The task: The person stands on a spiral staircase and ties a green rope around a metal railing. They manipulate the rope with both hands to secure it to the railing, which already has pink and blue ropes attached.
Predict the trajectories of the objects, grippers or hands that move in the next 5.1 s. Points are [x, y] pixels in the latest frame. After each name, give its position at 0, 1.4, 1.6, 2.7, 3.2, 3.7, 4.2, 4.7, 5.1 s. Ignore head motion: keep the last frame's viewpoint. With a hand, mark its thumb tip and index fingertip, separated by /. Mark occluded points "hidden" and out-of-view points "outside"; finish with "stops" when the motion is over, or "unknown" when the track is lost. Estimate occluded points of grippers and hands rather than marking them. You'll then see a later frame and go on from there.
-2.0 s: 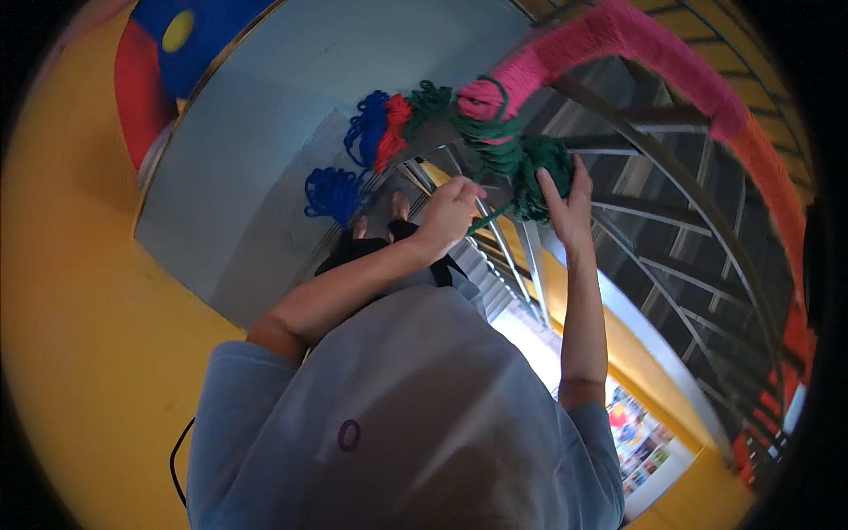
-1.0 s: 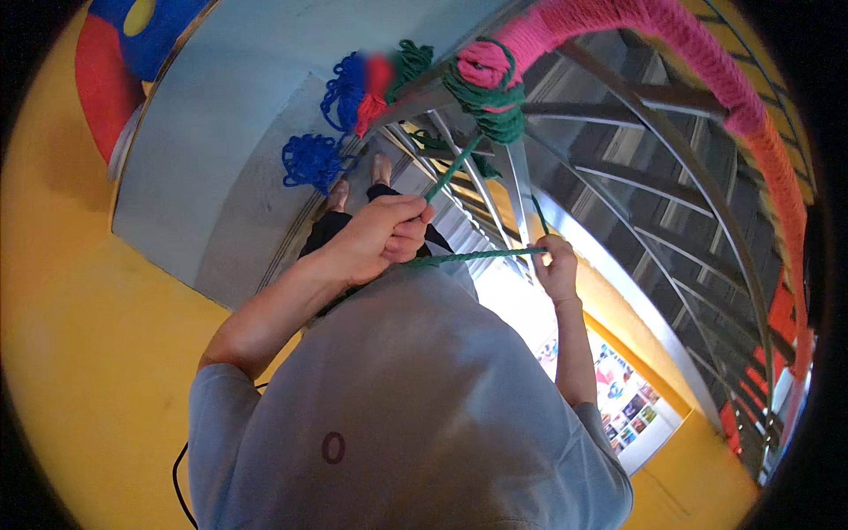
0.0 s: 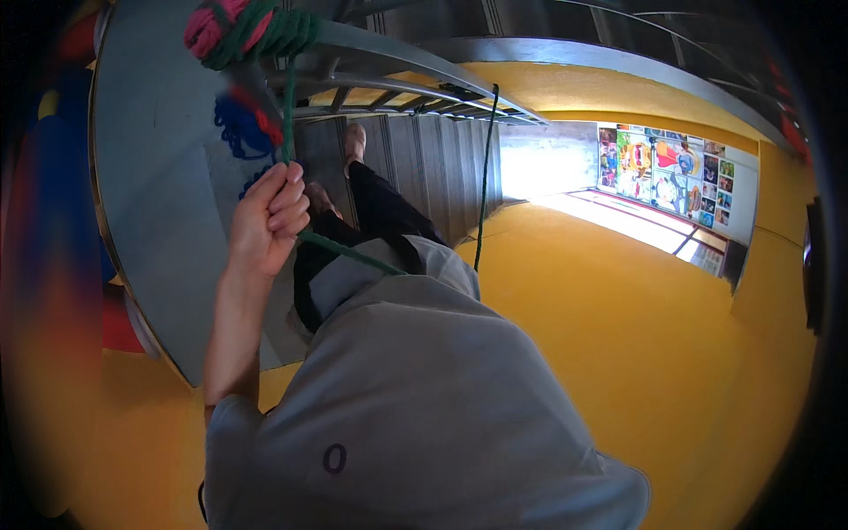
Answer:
green rope: [347, 252] [321, 276] [313, 278] [332, 151] [321, 148] [379, 90] [347, 116] [360, 129] [370, 121]
left hand: [279, 164]/[289, 177] [294, 164]/[302, 180] [286, 160]/[293, 176] [271, 182]/[279, 186] [326, 168]/[331, 178] [282, 57]/[291, 32] [255, 73]/[257, 56] [284, 47]/[281, 26] [300, 39]/[295, 31]
right hand: [506, 347]/[503, 342] [441, 362]/[439, 359] [429, 361]/[425, 359] [356, 114]/[343, 113] [297, 88]/[281, 97] [297, 95]/[289, 105] [259, 120]/[254, 132] [271, 102]/[262, 124] [286, 115]/[283, 133]

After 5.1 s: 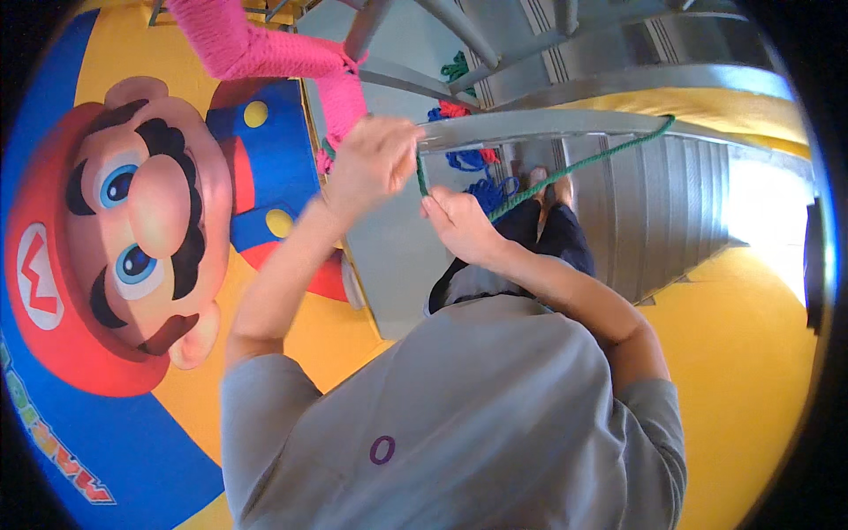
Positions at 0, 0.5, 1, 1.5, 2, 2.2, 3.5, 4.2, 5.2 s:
green rope: [510, 204] [397, 144] [402, 148] [401, 158] [418, 179] [420, 187] [494, 178] [486, 241] [609, 369]
left hand: [417, 149]/[414, 138] [419, 167]/[429, 176] [414, 170]/[430, 188] [417, 176]/[432, 191] [414, 201]/[430, 216] [422, 214]/[429, 216] [433, 158]/[417, 123] [460, 235]/[446, 222] [477, 176]/[462, 200]
right hand: [429, 204]/[431, 214] [419, 169]/[412, 119] [417, 171]/[416, 129] [422, 171]/[419, 134] [432, 158]/[443, 151] [426, 169]/[418, 183] [425, 182]/[412, 201] [492, 248]/[500, 241] [693, 473]/[720, 463]

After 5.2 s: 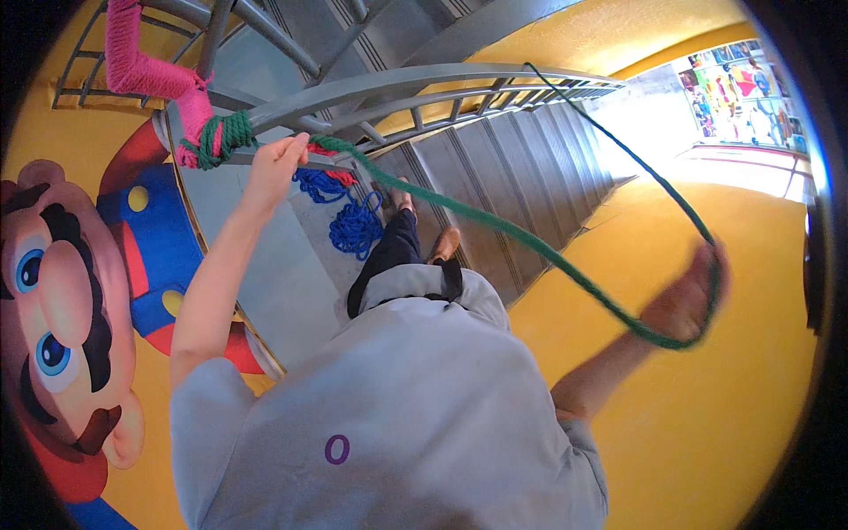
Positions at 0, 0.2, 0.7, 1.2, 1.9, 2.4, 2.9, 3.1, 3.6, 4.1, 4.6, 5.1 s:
green rope: [490, 223] [349, 150] [319, 182] [347, 196] [314, 158] [315, 190] [317, 146] [306, 171] [300, 189] [306, 147] [287, 177] [342, 145]
left hand: [305, 137]/[300, 165] [313, 139]/[311, 166] [310, 179]/[300, 206] [300, 188]/[286, 214] [305, 157]/[296, 183] [289, 187]/[278, 205] [309, 139]/[313, 161] [304, 171]/[300, 192] [294, 179]/[289, 195] [280, 155]/[281, 160] [282, 186]/[284, 180] [321, 155]/[332, 161]
right hand: [686, 278]/[706, 249] [349, 251]/[335, 221] [375, 144]/[366, 147] [621, 128]/[604, 116] [327, 243]/[321, 237] [528, 66]/[516, 61] [306, 247]/[304, 243] [356, 121]/[339, 127] [564, 44]/[549, 36] [311, 228]/[305, 220] [396, 52]/[377, 59] [317, 207]/[303, 198]

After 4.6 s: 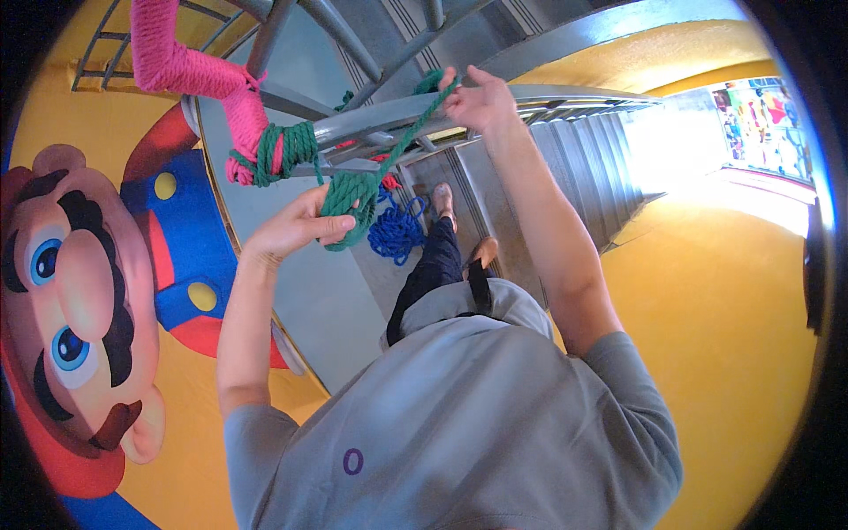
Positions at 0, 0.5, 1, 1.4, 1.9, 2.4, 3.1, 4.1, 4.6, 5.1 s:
green rope: [352, 201] [421, 177] [384, 223] [406, 223] [353, 210] [369, 174] [372, 159] [371, 172] [372, 169] [380, 165]
left hand: [355, 220]/[354, 210] [395, 186]/[402, 188] [395, 235]/[395, 211] [380, 197]/[369, 185] [321, 188]/[312, 184] [308, 161]/[306, 162] [311, 154]/[312, 155] [311, 147]/[313, 143] [309, 149]/[305, 146] [334, 140]/[334, 134]
right hand: [467, 69]/[447, 75] [394, 246]/[378, 234] [388, 253]/[389, 164] [400, 226]/[394, 208] [348, 209]/[333, 188] [357, 144]/[355, 142] [357, 138]/[355, 139] [350, 138]/[346, 141] [358, 138]/[352, 141] [357, 127]/[349, 133]

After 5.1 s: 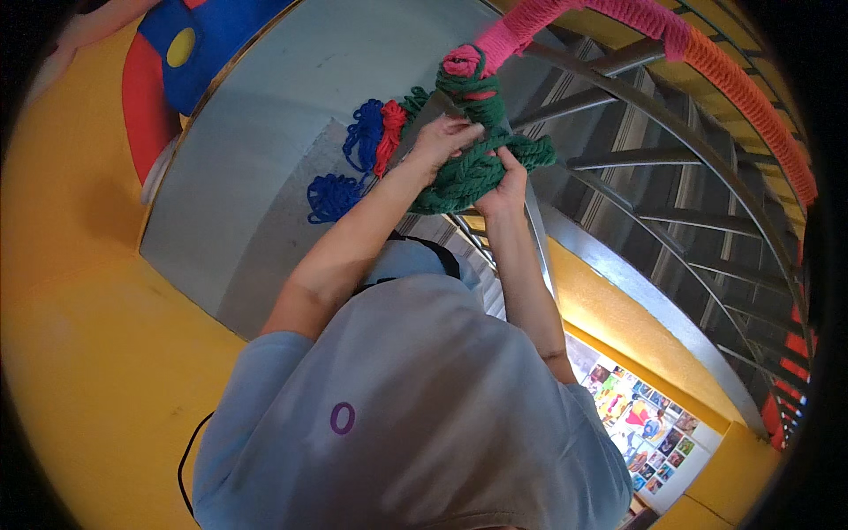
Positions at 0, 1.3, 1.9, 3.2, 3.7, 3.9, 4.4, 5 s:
green rope: [470, 172] [511, 140] [508, 154] [509, 161] [602, 310] [639, 273] [516, 157] [514, 146]
left hand: [482, 128]/[476, 123] [506, 140]/[492, 124] [488, 127]/[476, 120] [494, 126]/[467, 120] [505, 131]/[490, 125] [507, 129]/[494, 126] [497, 132]/[485, 122] [490, 132]/[475, 122]
right hand: [498, 143]/[488, 137] [497, 112]/[492, 105] [468, 128]/[449, 119] [465, 175]/[464, 162] [652, 367]/[657, 339] [686, 300]/[686, 278] [509, 113]/[503, 111] [486, 165]/[476, 168]

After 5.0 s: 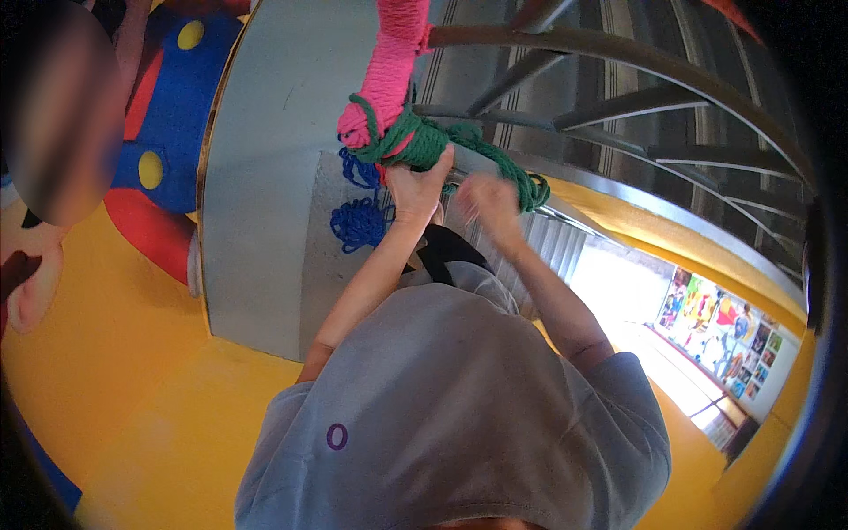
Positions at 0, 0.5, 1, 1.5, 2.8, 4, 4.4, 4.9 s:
green rope: [484, 151] [461, 177] [478, 181] [503, 198] [490, 180] [573, 179] [480, 155] [462, 147]
left hand: [450, 150]/[431, 143] [444, 144]/[430, 147] [456, 146]/[428, 144] [469, 150]/[439, 142] [459, 149]/[443, 143] [460, 148]/[445, 142] [462, 152]/[446, 140] [449, 151]/[437, 130]
right hand: [462, 185]/[454, 189] [440, 173]/[430, 154] [456, 177]/[452, 165] [646, 327]/[648, 315] [411, 203]/[409, 188] [614, 190]/[626, 181] [470, 170]/[479, 139] [458, 162]/[460, 133]

